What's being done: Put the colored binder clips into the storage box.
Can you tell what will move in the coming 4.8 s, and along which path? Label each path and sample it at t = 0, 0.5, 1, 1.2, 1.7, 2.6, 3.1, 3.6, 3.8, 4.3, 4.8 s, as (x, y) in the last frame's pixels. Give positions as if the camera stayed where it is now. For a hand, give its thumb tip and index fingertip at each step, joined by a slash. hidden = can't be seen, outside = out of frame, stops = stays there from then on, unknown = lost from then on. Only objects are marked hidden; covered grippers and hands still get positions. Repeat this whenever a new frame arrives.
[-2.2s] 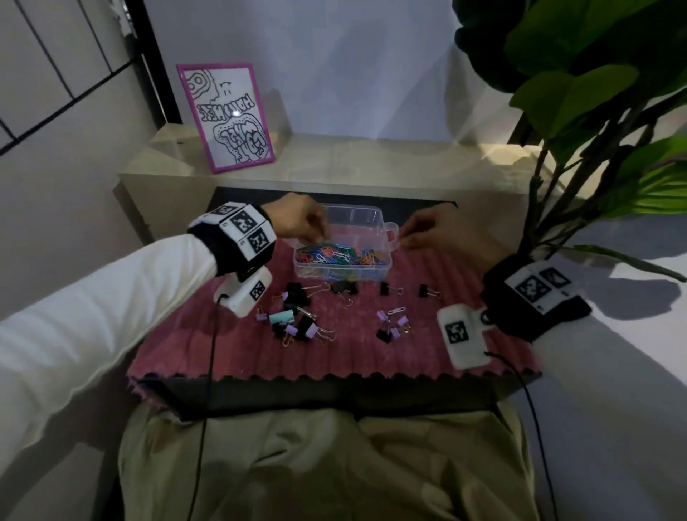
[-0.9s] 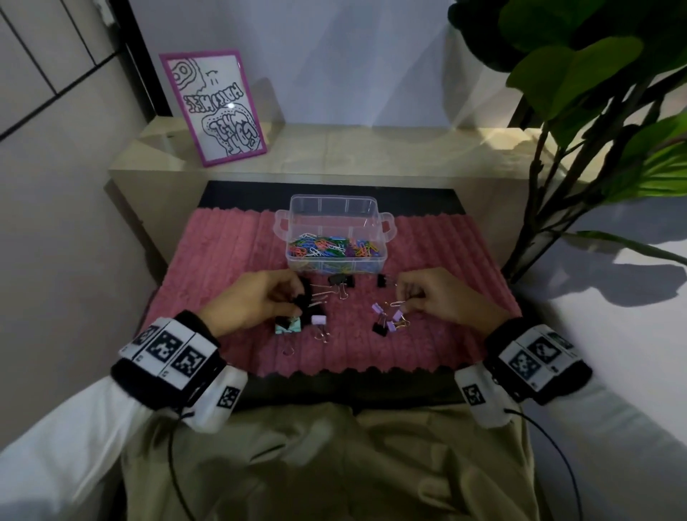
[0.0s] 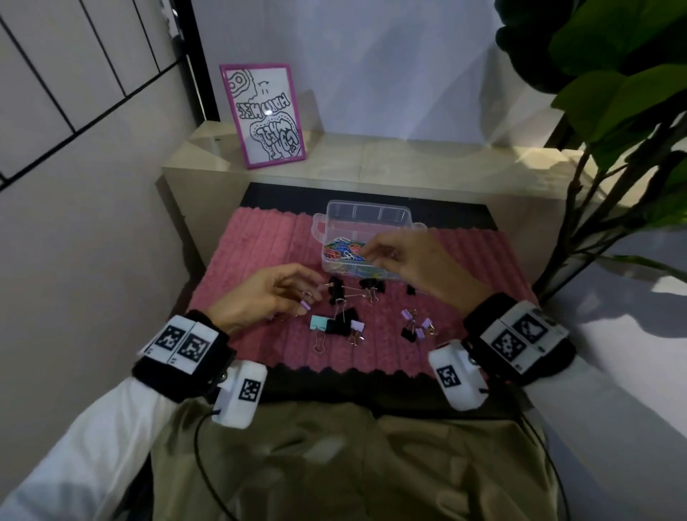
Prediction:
mint green binder clip: (320, 323) (320, 323) (320, 323) (320, 323) (322, 326) (364, 197) (365, 197) (354, 213) (349, 220) stops
large black binder clip: (338, 325) (347, 324) (375, 319) (375, 319) (375, 319) (373, 320) (388, 288) (424, 218) (413, 203) (372, 223) (372, 223)
medium black binder clip: (350, 316) (381, 300) (413, 284) (435, 271) (390, 205) (367, 230) stops
medium black binder clip: (367, 284) (367, 284) (367, 284) (367, 284) (367, 284) (367, 284) (367, 284) (367, 284) (367, 284) (367, 284) (381, 304)
small black and purple binder clip cluster: (305, 300) (229, 273) hidden hidden hidden (296, 313) stops
small purple binder clip: (356, 325) (366, 322) (396, 323) stops
left hand: (304, 314)/(322, 283) (236, 276)/(244, 257) (301, 305)/(314, 295) (314, 317)/(324, 302) (324, 326)/(331, 313) (352, 208)/(357, 196) (357, 203)/(359, 193) (356, 224)/(356, 215) (343, 207)/(340, 205) (331, 250)/(316, 247) (327, 247)/(330, 234)
right hand: (372, 265)/(362, 254) (354, 345)/(344, 317) (408, 301)/(404, 281) (426, 269)/(415, 260) (392, 214)/(386, 204) (371, 332)/(366, 311) (383, 301)/(386, 285) (418, 228)/(421, 224) (410, 211)/(416, 205) (366, 282)/(353, 278) (375, 311)/(373, 296)

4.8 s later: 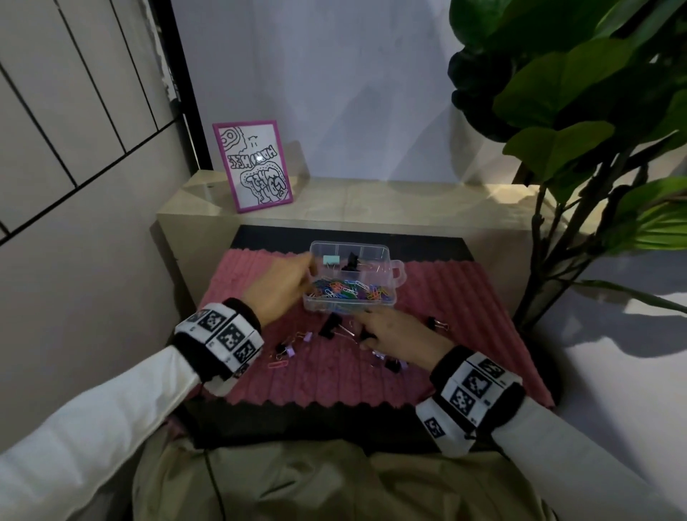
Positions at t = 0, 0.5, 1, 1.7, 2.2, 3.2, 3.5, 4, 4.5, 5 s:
large black binder clip: (330, 325) (334, 332) (329, 218) (331, 260) stops
medium black binder clip: (366, 336) (416, 308) (423, 313) (366, 257) hidden hidden hidden hidden hidden hidden
bunch of small purple and black binder clips: (394, 364) (394, 364) (394, 364) (394, 364) (400, 350) (420, 330) (405, 283) (379, 257) (360, 257) (371, 265)
small black and purple binder clip cluster: (283, 349) (283, 349) (283, 349) (283, 349) (300, 349) (269, 316) (274, 314) (264, 320) (271, 311) (281, 309)
left hand: (312, 284)/(314, 272) (335, 345)/(343, 319) (326, 227)/(334, 223) (267, 348)/(277, 311) (305, 363)/(317, 339) (286, 298)/(272, 306) (280, 300)/(304, 297) (273, 322)/(297, 307) (276, 320)/(297, 307) (296, 301)/(309, 309)
right hand: (360, 343)/(357, 329) (406, 315)/(405, 311) (421, 306)/(419, 306) (371, 252)/(363, 252) (387, 371)/(394, 336) (409, 307)/(411, 317) (399, 262)/(371, 269) (362, 253)/(343, 248) (364, 257)/(356, 258) (427, 277)/(422, 277)

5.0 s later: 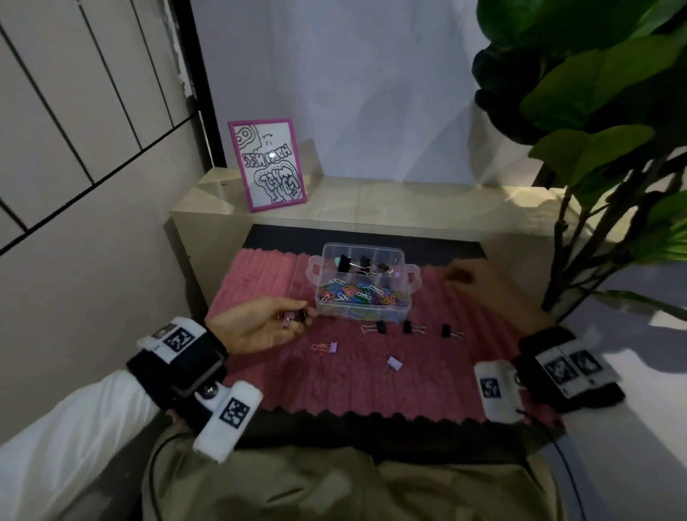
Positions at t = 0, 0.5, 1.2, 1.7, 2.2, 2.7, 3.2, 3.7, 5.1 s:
small black binder clip: (408, 327) (408, 327) (415, 331) (443, 328) (387, 262) hidden hidden hidden hidden
small black binder clip: (447, 331) (437, 329) (425, 326) (451, 323) (390, 260) (392, 268) hidden hidden hidden
small black and purple binder clip cluster: (295, 316) (339, 258) (364, 256) hidden hidden hidden hidden hidden hidden
small purple binder clip: (333, 347) (333, 347) (333, 347) (333, 347) (332, 353) (349, 304) (393, 269) (385, 264) hidden
small purple binder clip: (394, 363) (394, 363) (394, 363) (394, 363) (394, 363) (394, 363) (394, 363) (394, 363) (377, 319)
red paper clip: (320, 348) (320, 348) (320, 348) (320, 348) (328, 326) (336, 305) (339, 287) hidden hidden
left hand: (309, 306)/(322, 314) (340, 260)/(340, 264) (357, 258)/(369, 253) (310, 339)/(322, 332) (325, 355)/(325, 347) (339, 309)/(339, 301) (336, 292)/(340, 278) (337, 288)/(341, 289) (340, 286)/(338, 272)
right hand: (443, 283)/(438, 284) (437, 340)/(443, 336) (408, 340)/(415, 330) (442, 327)/(442, 322) (382, 253)/(379, 257) (337, 318)/(343, 316) (396, 257)/(392, 257) (389, 259)/(382, 260) (377, 314)/(372, 308)

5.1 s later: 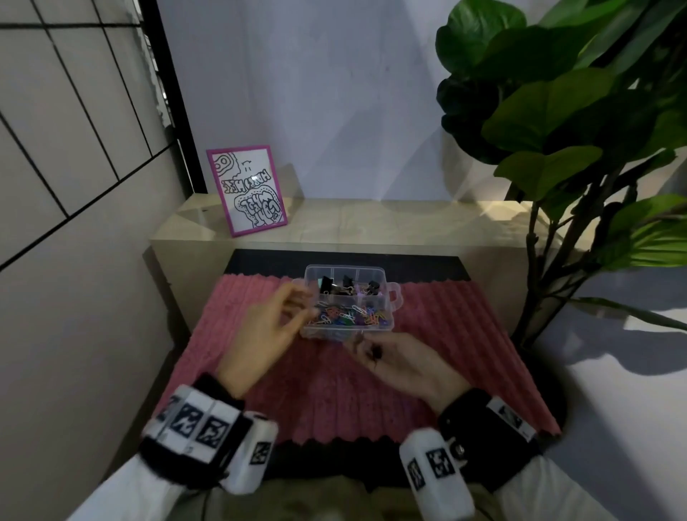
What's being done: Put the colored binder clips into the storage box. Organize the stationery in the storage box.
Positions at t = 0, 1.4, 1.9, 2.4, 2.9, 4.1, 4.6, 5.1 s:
clear plastic storage box: (347, 303) (347, 365) (347, 363) (348, 361) stops
mint green binder clip: (319, 334) (319, 334) (319, 334) (319, 334) (319, 334) (319, 334) (332, 296) (329, 246)
large black binder clip: (326, 285) (326, 285) (326, 285) (326, 285) (326, 285) (326, 285) (322, 277) (316, 265)
bunch of small purple and black binder clips: (371, 288) (371, 288) (371, 288) (371, 288) (371, 288) (371, 288) (370, 327) (366, 320)
pile of colorful paper clips: (348, 317) (348, 317) (328, 387) (316, 386) (331, 376) (341, 289) (342, 209) (342, 209)
left hand: (320, 310)/(318, 296) (301, 375)/(291, 368) (298, 378)/(298, 364) (296, 378)/(298, 365) (297, 377)/(297, 366) (301, 363)/(291, 312) (330, 333)/(349, 339) (311, 339)/(330, 330)
right hand: (360, 335)/(354, 330) (398, 375)/(398, 365) (358, 384)/(329, 370) (323, 395)/(294, 383) (369, 396)/(346, 397) (379, 499)/(362, 442) (387, 386)/(380, 368) (406, 318)/(393, 317)

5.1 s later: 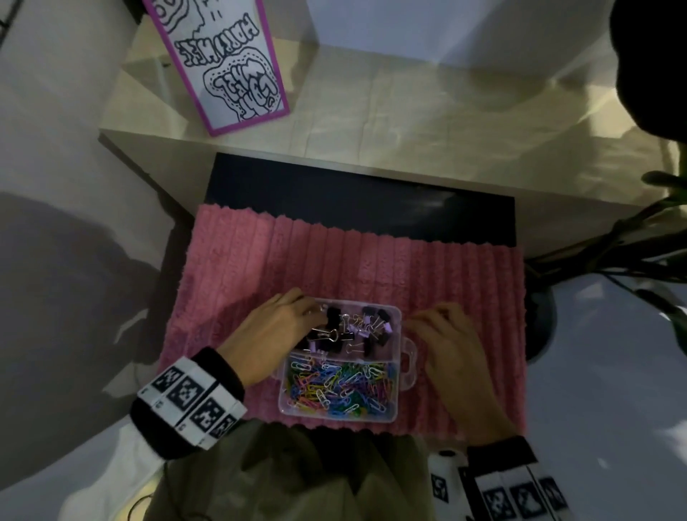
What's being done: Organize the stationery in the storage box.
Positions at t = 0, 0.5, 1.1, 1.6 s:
clear plastic storage box: (342, 360) (342, 360) (339, 353) (348, 323)
left hand: (305, 336)/(328, 323) (229, 328)/(273, 301) (278, 353)/(275, 355) (283, 321)/(285, 320)
right hand: (414, 342)/(402, 323) (374, 362)/(357, 341) (389, 355)/(395, 343) (400, 324)/(400, 313)

